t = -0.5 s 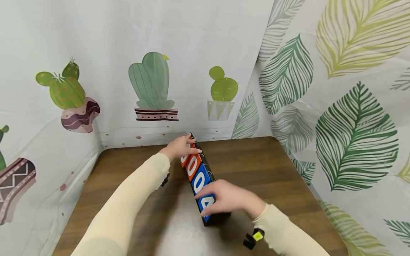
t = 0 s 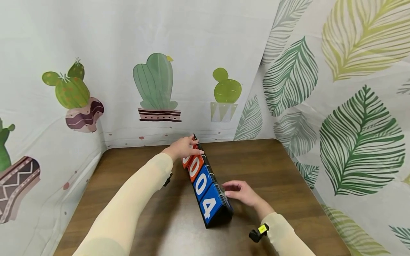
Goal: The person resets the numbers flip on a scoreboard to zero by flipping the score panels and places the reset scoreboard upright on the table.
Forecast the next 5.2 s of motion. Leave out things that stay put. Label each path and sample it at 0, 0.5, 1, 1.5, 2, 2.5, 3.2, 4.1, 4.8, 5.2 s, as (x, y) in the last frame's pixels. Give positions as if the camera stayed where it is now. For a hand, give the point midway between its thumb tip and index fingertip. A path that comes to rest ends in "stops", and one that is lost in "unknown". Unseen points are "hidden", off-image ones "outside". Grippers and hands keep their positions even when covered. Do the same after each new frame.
right hand: (219, 188) (219, 194) (218, 193) (230, 192) (229, 192) (227, 191) (235, 186) (228, 169) (200, 179) (183, 199)

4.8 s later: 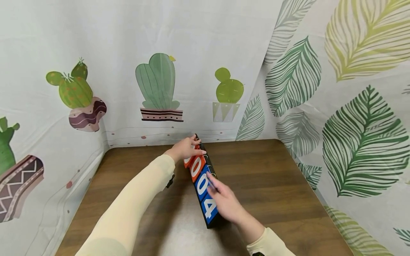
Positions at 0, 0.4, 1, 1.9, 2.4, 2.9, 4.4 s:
right hand: (202, 179) (185, 199) (186, 190) (208, 186) (206, 191) (203, 201) (217, 187)

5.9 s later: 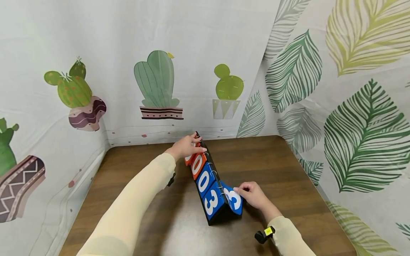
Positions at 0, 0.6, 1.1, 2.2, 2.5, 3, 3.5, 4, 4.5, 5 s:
right hand: (231, 192) (232, 190) (250, 172) (227, 171) (207, 180) (194, 198) (192, 209) (195, 216) (196, 225) (220, 186)

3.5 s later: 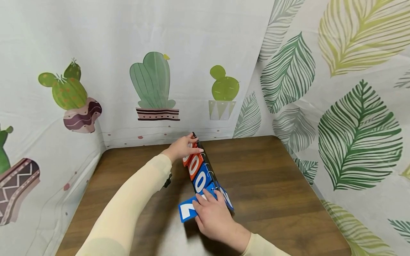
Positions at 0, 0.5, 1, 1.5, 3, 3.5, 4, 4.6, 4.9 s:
right hand: (189, 209) (192, 217) (193, 226) (217, 186) (226, 193) (225, 192) (231, 189) (245, 172) (235, 172)

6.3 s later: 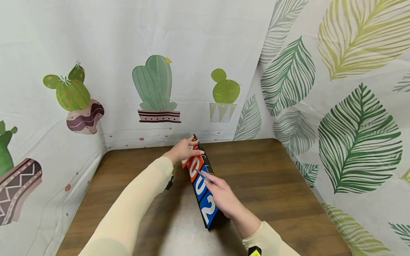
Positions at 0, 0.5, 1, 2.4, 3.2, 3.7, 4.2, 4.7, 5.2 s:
right hand: (198, 175) (190, 184) (184, 197) (195, 192) (197, 211) (199, 217) (200, 218) (198, 205) (222, 186)

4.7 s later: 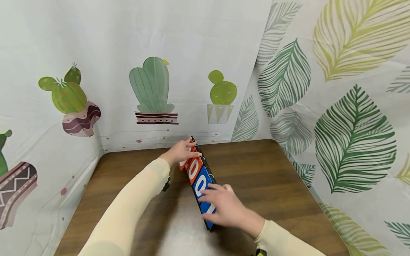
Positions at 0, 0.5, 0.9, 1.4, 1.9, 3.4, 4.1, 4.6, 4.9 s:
right hand: (196, 206) (220, 188) (218, 196) (218, 197) (217, 195) (228, 190) (241, 170) (222, 170) (215, 173)

